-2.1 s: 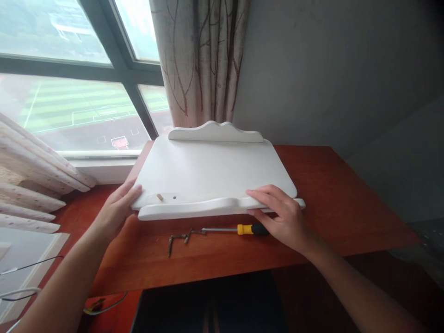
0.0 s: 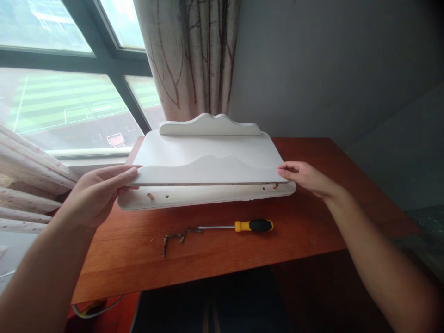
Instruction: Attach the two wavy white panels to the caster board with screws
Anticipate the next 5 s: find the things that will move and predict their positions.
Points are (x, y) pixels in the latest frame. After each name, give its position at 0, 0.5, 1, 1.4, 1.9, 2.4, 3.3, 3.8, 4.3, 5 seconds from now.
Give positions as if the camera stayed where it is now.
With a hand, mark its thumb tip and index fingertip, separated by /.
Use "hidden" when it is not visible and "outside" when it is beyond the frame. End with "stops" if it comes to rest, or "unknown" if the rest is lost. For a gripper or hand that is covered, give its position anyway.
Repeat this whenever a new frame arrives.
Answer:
white caster board: (210, 159) (210, 159) (210, 159) (210, 159) (210, 159) (210, 159) (209, 164) (210, 161) (212, 128) (216, 166)
wavy white panel: (210, 172) (212, 179) (212, 187) (213, 188) (213, 189) (213, 190) (213, 191) (214, 184) (219, 65) hidden
left hand: (139, 173)/(143, 169) (140, 188)/(139, 175) (137, 197)/(136, 184) (137, 201)/(139, 188) (140, 203)/(142, 190) (142, 202)/(145, 191) (140, 163)/(144, 149) (136, 163)/(139, 148) (115, 156)/(107, 156) (143, 161)/(143, 163)
right hand: (278, 173)/(276, 175) (282, 178)/(281, 175) (283, 187)/(284, 182) (283, 188)/(281, 181) (282, 187)/(280, 181) (281, 187)/(279, 180) (279, 160)/(273, 150) (291, 160)/(284, 149) (320, 152)/(324, 151) (289, 151)/(285, 155)

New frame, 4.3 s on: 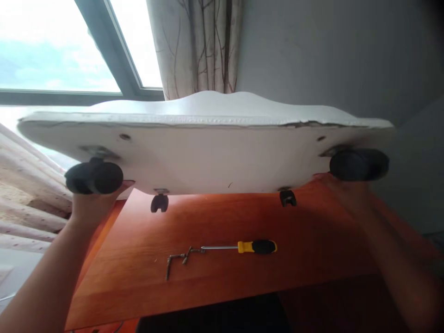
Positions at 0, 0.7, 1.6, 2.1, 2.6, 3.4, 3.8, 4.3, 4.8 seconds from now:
white caster board: (216, 153) (220, 185) stops
yellow and black screwdriver: (243, 247) (243, 247) (243, 247) (244, 247) (249, 242) (254, 244) (268, 251) (293, 241) (376, 196)
metal screw: (198, 251) (198, 251) (198, 251) (198, 251) (202, 247) (209, 240) (216, 244) (226, 255) (276, 210)
left hand: (133, 178)/(126, 178) (156, 182)/(154, 183) (128, 212)/(128, 209) (170, 277)/(172, 258) (182, 263)/(184, 253) (207, 245)/(207, 237) (216, 248)/(217, 246) (225, 258)/(227, 255) (272, 208)/(278, 209)
right hand: (317, 171)/(320, 171) (288, 170)/(286, 173) (341, 184)/(337, 172) (261, 252)/(253, 239) (265, 247)/(259, 239) (272, 249)/(265, 241) (287, 255)/(282, 248) (326, 246)/(318, 237) (431, 175)/(426, 168)

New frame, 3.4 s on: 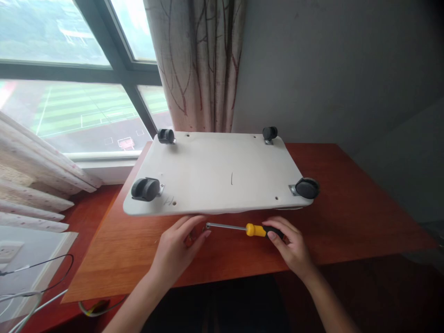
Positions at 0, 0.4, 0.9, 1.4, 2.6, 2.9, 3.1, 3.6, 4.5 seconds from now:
yellow and black screwdriver: (252, 229) (266, 236) (293, 228) (398, 183) (349, 176) (341, 174) (333, 171) (319, 170) (318, 171)
metal screw: (207, 225) (214, 228) (224, 239) (277, 196) (277, 194) (277, 194) (284, 199) (281, 200) (280, 200)
left hand: (205, 230)/(205, 222) (214, 233)/(215, 231) (223, 242)/(224, 239) (273, 195)/(279, 196) (276, 196)/(280, 197) (274, 197)/(278, 195) (260, 204)/(264, 199) (228, 237)/(239, 216) (232, 234)/(237, 225)
right hand: (270, 234)/(263, 226) (285, 240)/(280, 233) (327, 233)/(318, 224) outside (368, 158)/(375, 148) (348, 164)/(354, 141) (331, 160)/(342, 133) (319, 154)/(330, 133) (326, 148)/(319, 133)

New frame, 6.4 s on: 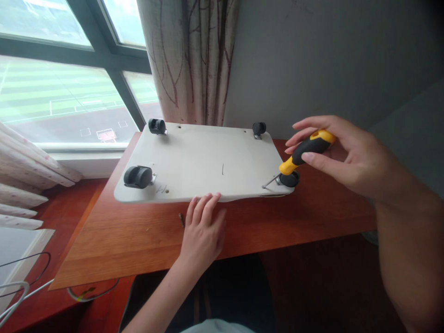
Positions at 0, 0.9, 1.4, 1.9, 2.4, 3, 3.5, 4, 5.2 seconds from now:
white caster board: (207, 162) (207, 162) (207, 162) (207, 162) (207, 162) (207, 162) (207, 163) (217, 156) (215, 156)
wavy white panel: hidden hidden (215, 201) (215, 201) (215, 201) (215, 201) (215, 201) (220, 192) (218, 192)
yellow and black screwdriver: (293, 163) (293, 163) (294, 165) (294, 165) (296, 169) (300, 174) (300, 166) (295, 162) (300, 158)
left hand: (220, 222)/(226, 213) (222, 221)/(226, 215) (192, 230)/(200, 220) (182, 225)/(182, 222) (156, 240)/(159, 233) (181, 222)/(178, 217) (105, 186)/(136, 188) (147, 163)/(150, 168) (167, 195)/(164, 197)
right hand: (301, 155)/(294, 130) (293, 151)/(299, 121) (304, 158)/(297, 133) (303, 157)/(298, 130) unknown

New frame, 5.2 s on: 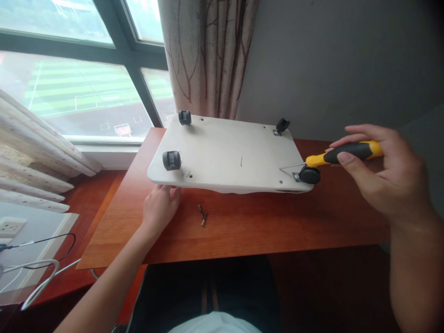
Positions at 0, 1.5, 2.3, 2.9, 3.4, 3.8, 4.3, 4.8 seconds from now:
yellow and black screwdriver: (322, 160) (327, 161) (285, 186) (289, 187) (289, 182) (303, 203) (269, 227) (233, 197)
metal screw: hidden (196, 203) (219, 210) (222, 210) (226, 210) (229, 207) (241, 204) (204, 178)
left hand: (180, 190)/(178, 192) (195, 204)/(197, 202) (213, 214)/(214, 213) (217, 213)/(218, 213) (225, 215)/(226, 211) (226, 213)/(229, 211) (239, 210)/(244, 207) (151, 178)/(148, 177)
right hand: (337, 158)/(346, 129) (353, 158)/(369, 137) (318, 175)/(314, 164) (323, 178)/(318, 163) (322, 168)/(316, 139) (300, 174)/(300, 167) (248, 208)/(246, 208) (212, 175)/(210, 176)

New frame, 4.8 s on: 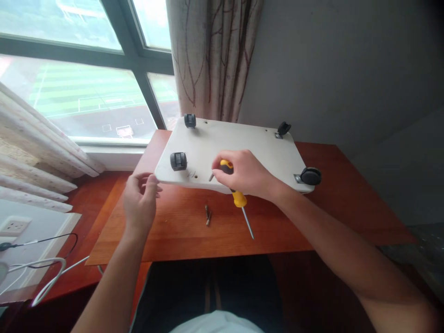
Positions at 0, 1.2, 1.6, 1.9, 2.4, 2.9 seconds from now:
white caster board: (234, 155) (229, 163) (230, 163) (229, 163) (229, 163) (238, 166)
wavy white panel: hidden (235, 200) (233, 200) (233, 200) (233, 200) (225, 199)
yellow and black screwdriver: (238, 195) (217, 179) (207, 151) (202, 151) (192, 149) (156, 134)
metal screw: (212, 177) (186, 190) (183, 193) (182, 193) (178, 195) (184, 193)
left hand: (159, 177)/(156, 176) (158, 188)/(161, 181) (158, 188)/(160, 179) (158, 188)/(159, 179) (158, 188)/(157, 178) (178, 165)/(162, 145)
right hand: (218, 174)/(216, 175) (191, 152)/(196, 152) (197, 106)/(206, 112) (187, 110)/(196, 114) (166, 113)/(181, 116) (136, 136)/(141, 126)

